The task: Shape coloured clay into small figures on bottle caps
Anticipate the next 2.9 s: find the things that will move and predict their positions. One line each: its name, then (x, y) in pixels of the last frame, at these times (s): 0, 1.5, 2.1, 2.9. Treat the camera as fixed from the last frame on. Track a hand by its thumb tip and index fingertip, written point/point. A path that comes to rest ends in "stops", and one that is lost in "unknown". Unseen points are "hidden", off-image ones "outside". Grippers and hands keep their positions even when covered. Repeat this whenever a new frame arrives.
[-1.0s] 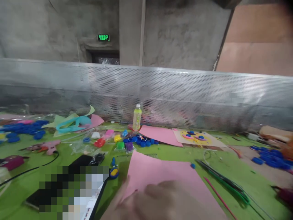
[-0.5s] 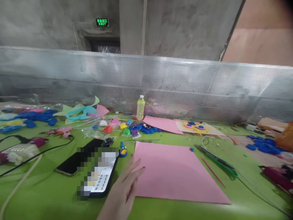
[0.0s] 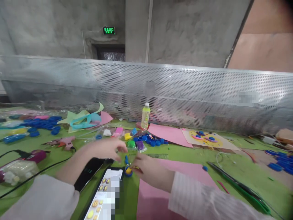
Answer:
yellow clay lump: (129, 171) hidden hidden (137, 153)
blue bottle cap: (129, 174) (128, 170) (131, 172) (131, 164)
left hand: (126, 156)/(128, 152) (128, 178)/(131, 174) (130, 178)/(131, 174) (133, 170)/(133, 162)

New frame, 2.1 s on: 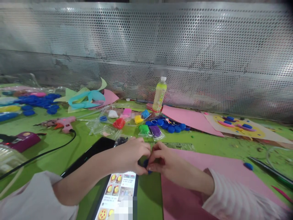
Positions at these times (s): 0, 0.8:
blue bottle cap: (147, 166) (145, 156)
left hand: (146, 173)/(146, 168) (148, 164)/(148, 152)
right hand: (148, 168)/(150, 170) (159, 141)/(152, 138)

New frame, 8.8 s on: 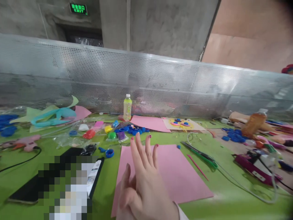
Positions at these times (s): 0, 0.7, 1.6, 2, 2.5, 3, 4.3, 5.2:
yellow clay lump: (135, 202) (134, 193) (140, 190) (143, 175) (139, 168) (143, 167) (138, 170) (143, 168)
right hand: (114, 186)/(130, 142) (136, 190)/(136, 187) (146, 190)/(137, 184) (139, 181)/(134, 173) (137, 177)/(132, 167) (139, 183)/(133, 166) (136, 179)/(131, 164) (144, 172)/(138, 162)

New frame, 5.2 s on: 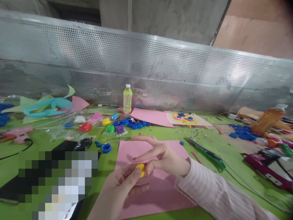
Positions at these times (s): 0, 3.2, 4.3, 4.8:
yellow clay lump: (141, 170) (137, 167) (136, 169) (140, 161)
left hand: (144, 166)/(146, 164) (139, 165)/(141, 172) (138, 166)/(142, 167) (41, 189)/(63, 165)
right hand: (142, 175)/(135, 162) (139, 188)/(132, 166) (133, 184)/(130, 171) (137, 172)/(134, 162)

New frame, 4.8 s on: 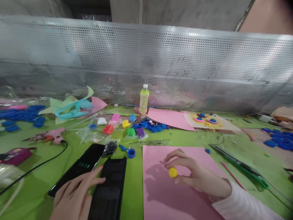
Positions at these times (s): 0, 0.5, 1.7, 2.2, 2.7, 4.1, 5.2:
yellow clay lump: (173, 172) (169, 176) (169, 173) (164, 182) hidden (164, 181) (164, 181)
brown clay in clear plastic bag: (141, 118) (141, 118) (141, 118) (141, 118) (139, 116) (113, 115) (144, 137)
left hand: (84, 190)/(99, 168) (105, 158)/(106, 148) (117, 164)/(118, 139) (106, 118)/(101, 116) (139, 119)/(138, 117) (112, 110)/(109, 111) (138, 139)/(136, 144)
right hand: (172, 184)/(165, 172) (170, 183)/(163, 173) (170, 180)/(163, 171) (166, 191)/(159, 184) (163, 178)/(155, 153) (175, 155)/(168, 148) (143, 147)/(138, 131)

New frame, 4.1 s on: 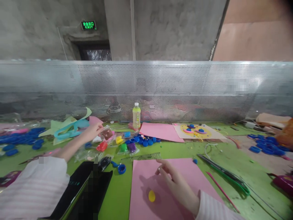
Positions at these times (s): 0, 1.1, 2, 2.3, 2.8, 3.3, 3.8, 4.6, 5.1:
brown clay in clear plastic bag: (107, 134) (132, 152) (129, 158) (129, 161) (129, 162) (129, 160) (129, 159) (144, 149) (124, 169)
left hand: (107, 128)/(104, 130) (127, 154)/(126, 160) (129, 165)/(125, 169) (129, 167)/(125, 171) (129, 168)/(126, 173) (130, 160)/(126, 167) (128, 165)/(131, 151) (127, 162)/(130, 148) (129, 183)/(128, 168)
right hand: (160, 168)/(156, 162) (132, 162)/(129, 147) (132, 162)/(133, 165) (133, 165)/(133, 168) (134, 166)/(134, 169) (134, 162)/(138, 165) (136, 163)/(134, 167) (141, 144)/(145, 149) (130, 167)/(131, 171)

